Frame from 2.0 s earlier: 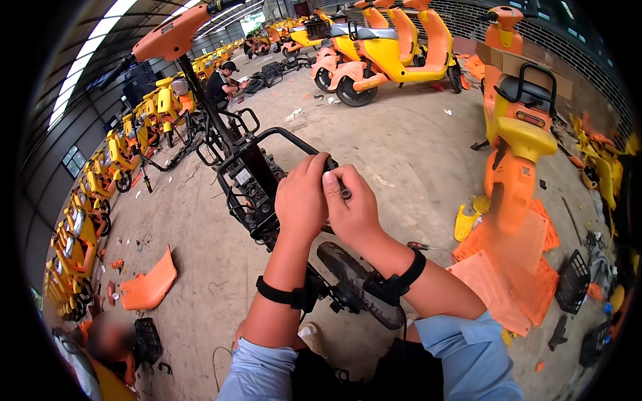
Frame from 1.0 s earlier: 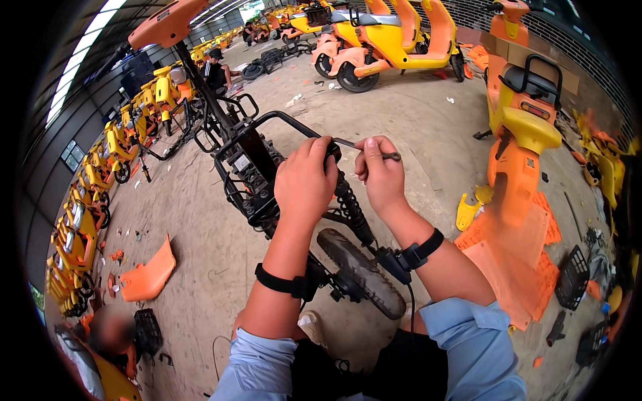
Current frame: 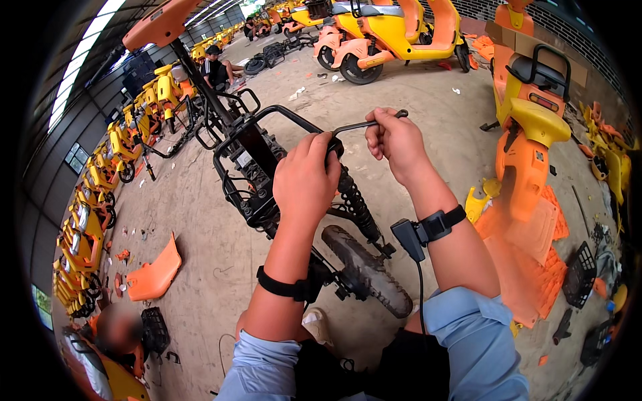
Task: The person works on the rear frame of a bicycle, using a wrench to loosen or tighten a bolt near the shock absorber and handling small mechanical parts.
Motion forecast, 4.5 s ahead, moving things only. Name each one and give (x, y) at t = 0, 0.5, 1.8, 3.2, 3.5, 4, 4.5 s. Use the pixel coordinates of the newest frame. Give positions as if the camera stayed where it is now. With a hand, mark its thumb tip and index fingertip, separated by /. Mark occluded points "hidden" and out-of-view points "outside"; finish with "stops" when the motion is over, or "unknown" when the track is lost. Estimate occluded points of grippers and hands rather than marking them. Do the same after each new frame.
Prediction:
dark metal offset ring wrench: (369, 123) (333, 171) (330, 178) (351, 146) (371, 120) (368, 125) (354, 144)
right hand: (378, 109)/(368, 120) (322, 166)/(327, 163) (325, 169)/(327, 162) (342, 136)/(340, 141) (378, 107)/(366, 117) (372, 114)/(363, 123) (344, 137)/(341, 138)

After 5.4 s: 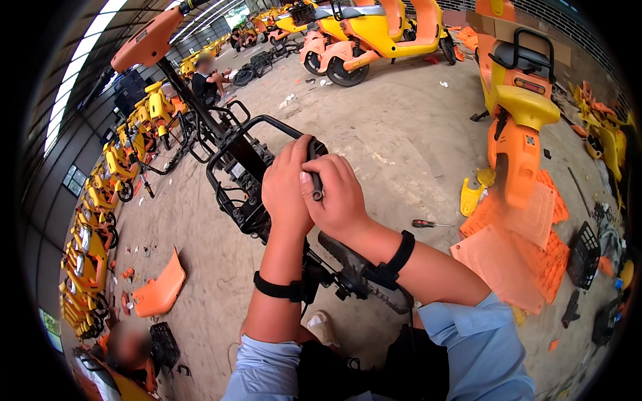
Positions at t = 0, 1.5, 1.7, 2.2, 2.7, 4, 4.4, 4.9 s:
dark metal offset ring wrench: (316, 180) (306, 179) (335, 141) (349, 130) (350, 127) (343, 125) (353, 124) (358, 126)
right hand: (306, 168)/(312, 163) (301, 177)/(302, 167) (329, 137)/(322, 140) (358, 118)/(344, 128) (353, 119)/(343, 122) (344, 119)/(335, 124) (357, 113)/(347, 120) (362, 117)/(352, 122)

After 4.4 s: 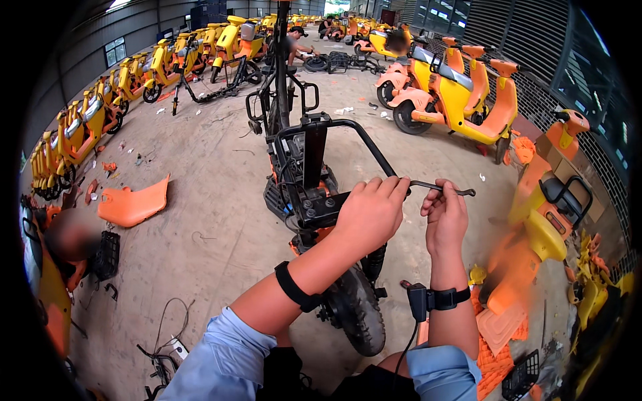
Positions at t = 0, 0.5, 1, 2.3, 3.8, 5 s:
dark metal offset ring wrench: (440, 187) (440, 190) (423, 209) (440, 194) (434, 202) (435, 196)
right hand: (450, 183)/(437, 181) (449, 186)/(437, 184) (423, 206)/(420, 196) (431, 180)/(420, 182) (422, 191)/(414, 187) (432, 189)/(422, 187)

